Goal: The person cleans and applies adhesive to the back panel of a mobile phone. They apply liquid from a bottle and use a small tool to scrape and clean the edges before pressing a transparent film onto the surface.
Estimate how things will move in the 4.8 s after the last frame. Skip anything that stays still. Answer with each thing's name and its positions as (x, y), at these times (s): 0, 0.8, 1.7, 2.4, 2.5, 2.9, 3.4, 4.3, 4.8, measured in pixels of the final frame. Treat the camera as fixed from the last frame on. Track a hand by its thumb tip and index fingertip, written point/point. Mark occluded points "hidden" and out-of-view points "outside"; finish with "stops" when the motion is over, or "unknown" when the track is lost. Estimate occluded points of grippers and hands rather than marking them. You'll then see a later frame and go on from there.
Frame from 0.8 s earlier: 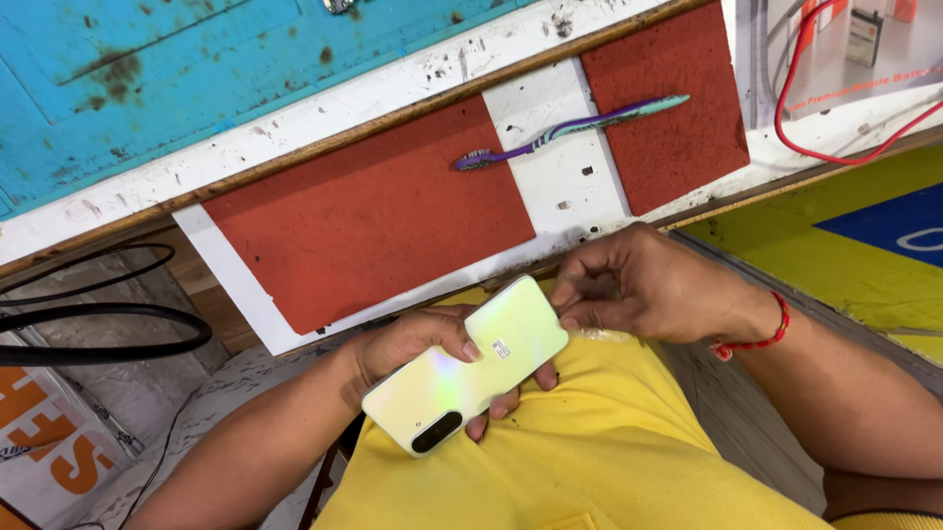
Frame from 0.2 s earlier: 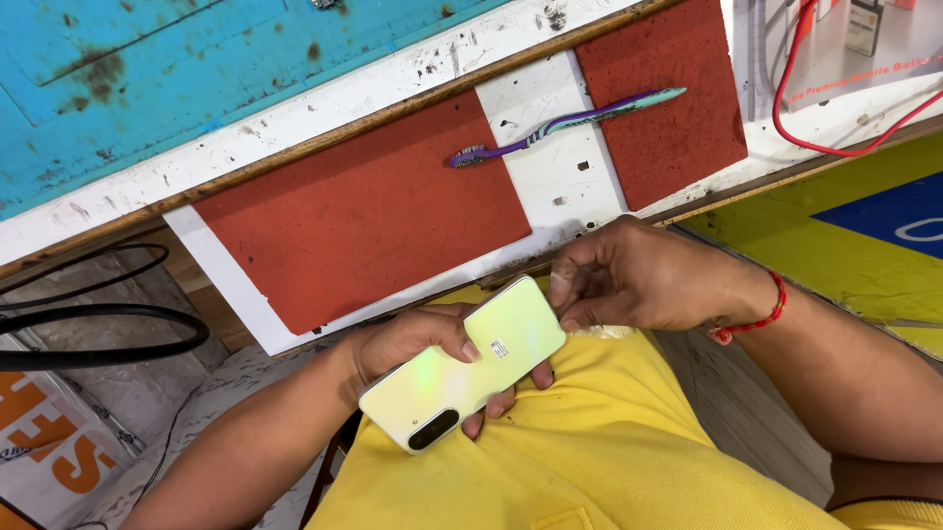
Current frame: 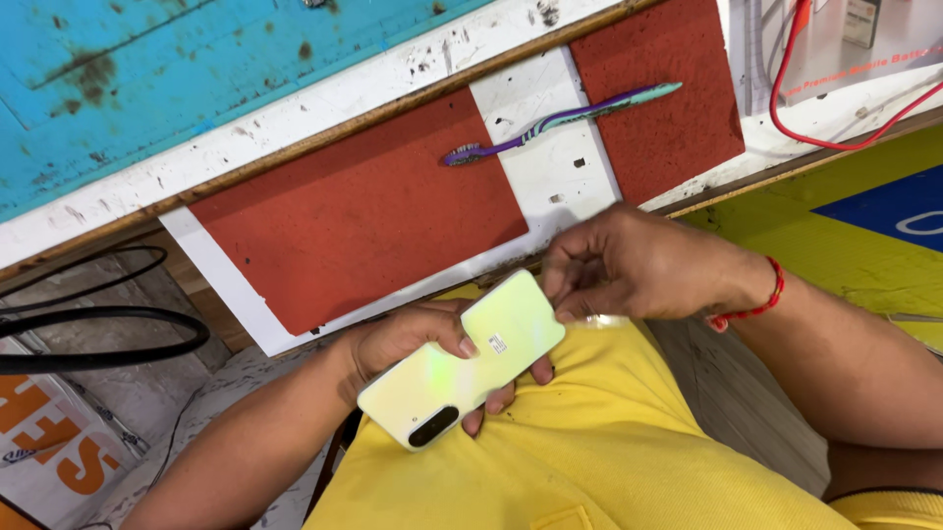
iridescent pale green smartphone: (461, 361) (465, 361) (456, 356) (455, 352) (454, 354) (456, 350) (457, 354) (454, 342) (456, 351)
small transparent plastic film: (581, 302) (581, 307) (529, 240) (553, 269) (552, 271) (550, 269) (564, 277) (557, 249) (563, 266)
left hand: (469, 346)/(544, 349) (472, 351)/(547, 350) (449, 348)/(544, 311) (455, 339)/(541, 324) (458, 337)/(538, 326) (457, 343)/(538, 333) (455, 337)/(541, 322) (444, 340)/(538, 294) (449, 341)/(541, 306)
right hand: (564, 319)/(555, 302) (571, 325)/(564, 308) (546, 269)/(546, 255) (562, 294)/(551, 281) (558, 294)/(549, 281) (562, 292)/(556, 283) (563, 297)/(558, 285) (562, 274)/(558, 260) (565, 287)/(562, 273)

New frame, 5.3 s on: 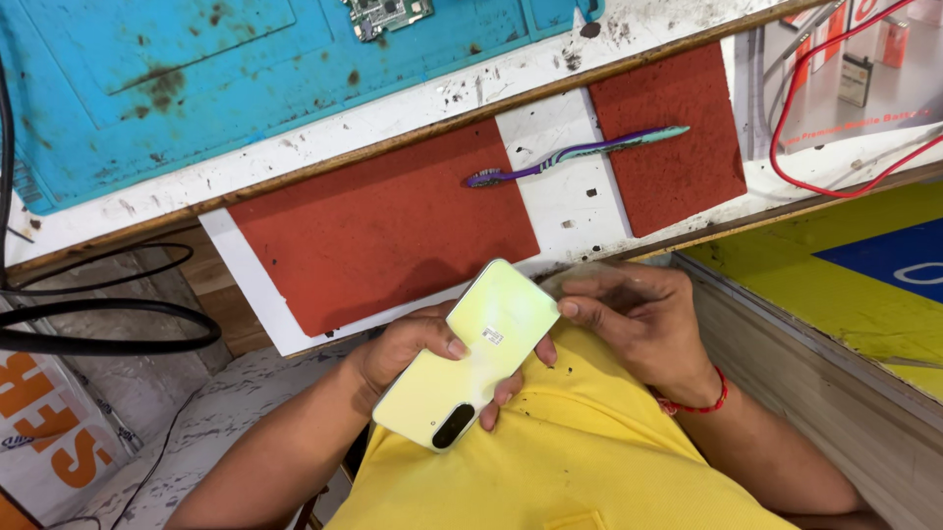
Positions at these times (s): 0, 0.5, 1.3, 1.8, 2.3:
iridescent pale green smartphone: (466, 356) (494, 322) (519, 335) stops
small transparent plastic film: (572, 284) (593, 229) (597, 235) (599, 234) (598, 226)
left hand: (460, 347)/(544, 317) (476, 320)/(562, 263) (513, 337)/(568, 284) stops
right hand: (569, 303)/(569, 285) (594, 250)/(592, 232) (586, 253)/(589, 243) stops

